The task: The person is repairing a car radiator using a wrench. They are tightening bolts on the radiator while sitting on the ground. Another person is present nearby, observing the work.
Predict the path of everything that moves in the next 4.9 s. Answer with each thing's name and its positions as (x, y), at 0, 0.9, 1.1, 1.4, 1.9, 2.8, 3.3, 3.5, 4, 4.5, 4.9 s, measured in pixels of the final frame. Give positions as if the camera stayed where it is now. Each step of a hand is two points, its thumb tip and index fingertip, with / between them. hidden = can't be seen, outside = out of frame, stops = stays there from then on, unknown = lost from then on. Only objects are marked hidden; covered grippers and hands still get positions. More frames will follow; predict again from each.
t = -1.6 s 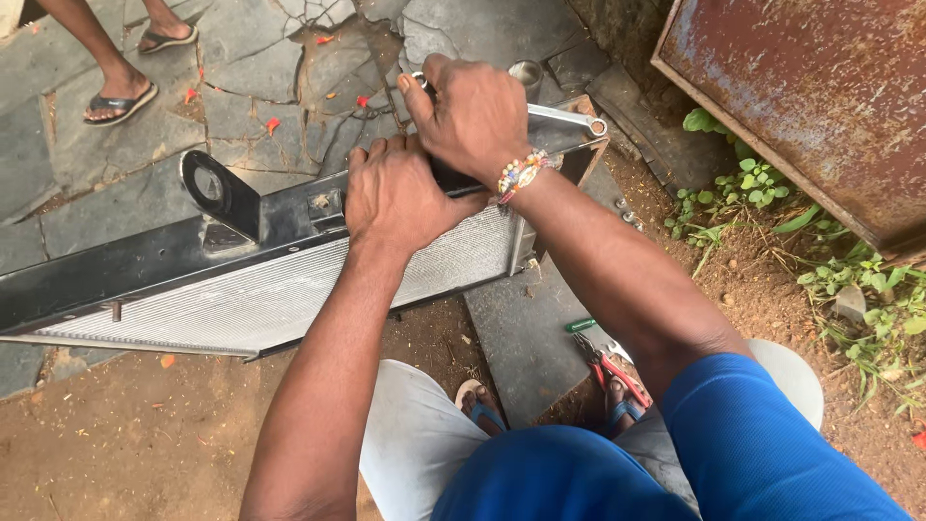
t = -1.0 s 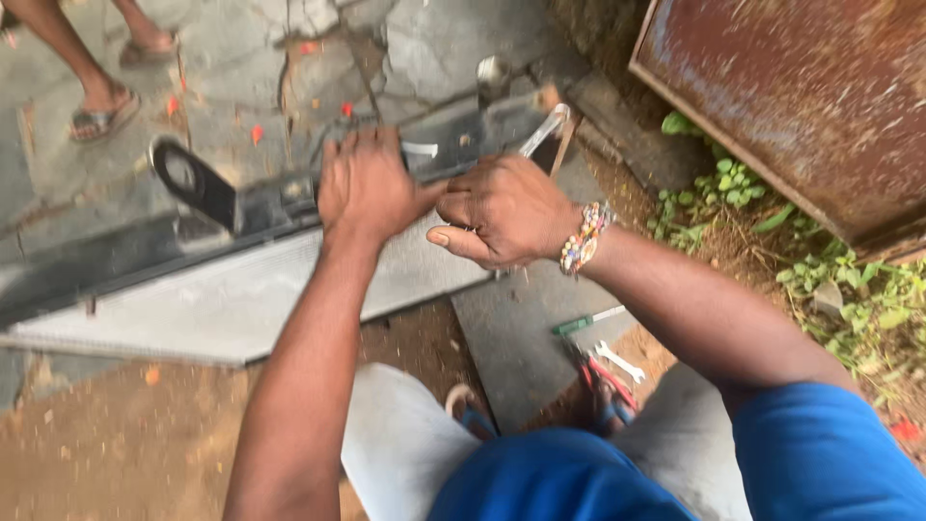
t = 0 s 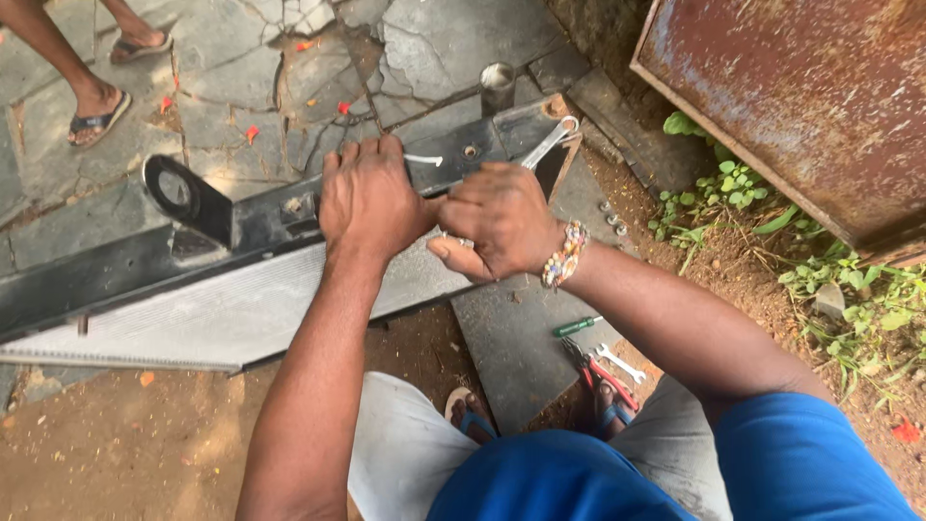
long silver ring wrench: (531, 161) (501, 95) (501, 112) (506, 117) (538, 154) (553, 158) (560, 150) (551, 141) (560, 125) (468, 94) (470, 74)
left hand: (442, 197)/(393, 164) (470, 207)/(393, 160) (465, 208)/(397, 161) (467, 209)/(398, 160) (466, 202)/(397, 154) (449, 198)/(422, 159) (477, 195)/(435, 159) (494, 204)/(429, 159) (514, 212)/(437, 167) (517, 211)/(439, 155) (508, 205)/(438, 156)
right hand: (431, 255)/(459, 233) (376, 57)/(412, 60) (374, 86)/(406, 100) (373, 102)/(409, 119) (454, 255)/(462, 226) (442, 227)/(479, 209) (429, 169)/(477, 170) (420, 144)/(470, 148) (437, 117)/(477, 115) (454, 110)/(492, 114) (460, 96)/(485, 107)

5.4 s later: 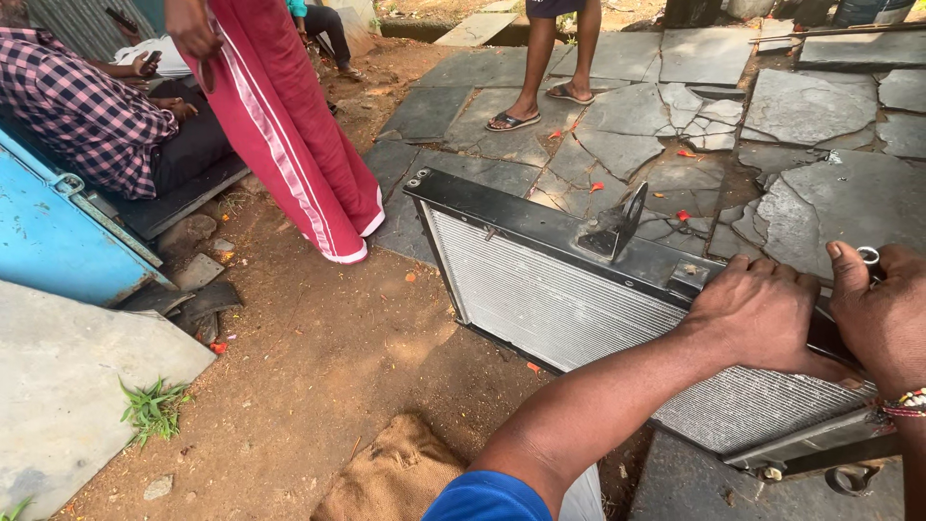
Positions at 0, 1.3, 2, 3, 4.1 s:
long silver ring wrench: (868, 256) (915, 314) (906, 323) outside outside
left hand: (846, 398)/(781, 303) (797, 363)/(746, 273) (797, 365)/(745, 274) (803, 357)/(767, 259) (773, 324)/(761, 271)
right hand: (839, 263)/(863, 291) (777, 225)/(807, 254) (780, 229)/(796, 262) (763, 424)/(809, 427) (746, 371)/(794, 367)

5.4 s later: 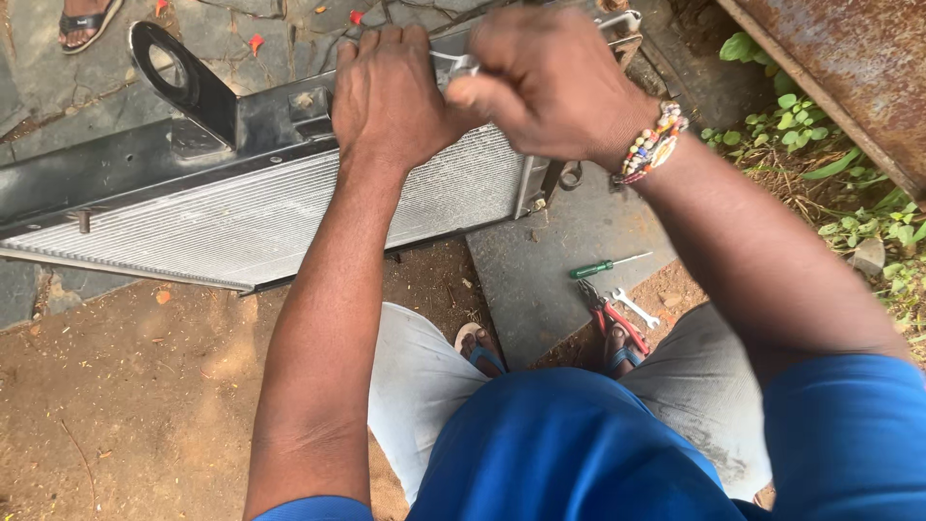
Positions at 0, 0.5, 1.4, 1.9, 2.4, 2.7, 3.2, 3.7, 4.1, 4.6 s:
long silver ring wrench: (602, 23) (570, 4) outside outside (535, 14) (580, 33) (581, 51) (564, 45) (586, 17) (510, 8)
left hand: (465, 105)/(412, 60) (499, 116)/(410, 50) (494, 116)/(407, 57) (490, 112)/(408, 52) (463, 105)/(411, 47) (470, 110)/(406, 54) (494, 113)/(408, 51) (467, 108)/(411, 56) (482, 111)/(406, 63) (459, 95)/(424, 45)

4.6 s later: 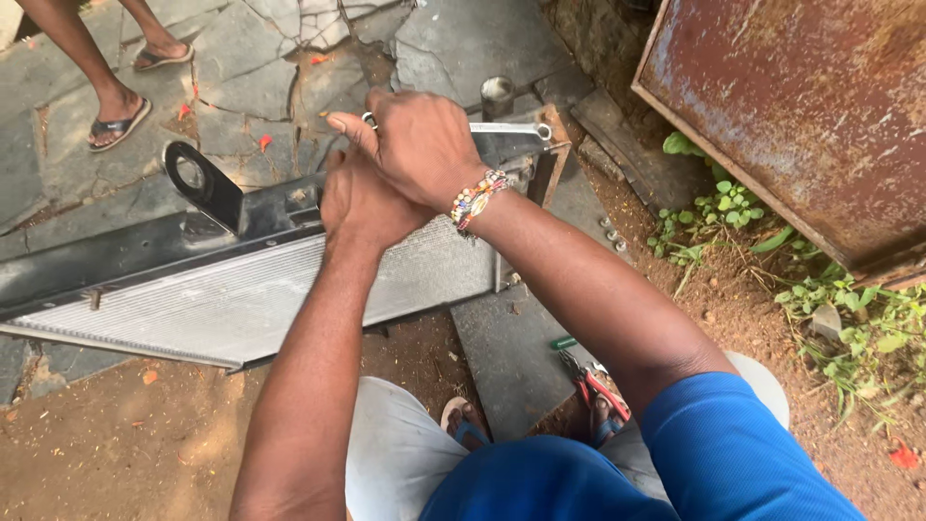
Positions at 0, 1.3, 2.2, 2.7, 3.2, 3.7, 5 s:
long silver ring wrench: (479, 129) (495, 131) (551, 173) (547, 160) (528, 139) (494, 108) (507, 139)
left hand: (437, 191)/(407, 148) (466, 204)/(399, 165) (473, 203)/(397, 159) (468, 209)/(397, 160) (447, 198)/(403, 161) (466, 209)/(403, 168) (436, 201)/(409, 157)
right hand: (328, 132)/(385, 136) (383, 106)/(402, 125) (493, 290)/(526, 260) (486, 242)/(506, 231) (413, 172)/(448, 167) (362, 97)/(408, 102) (394, 167)/(416, 173)

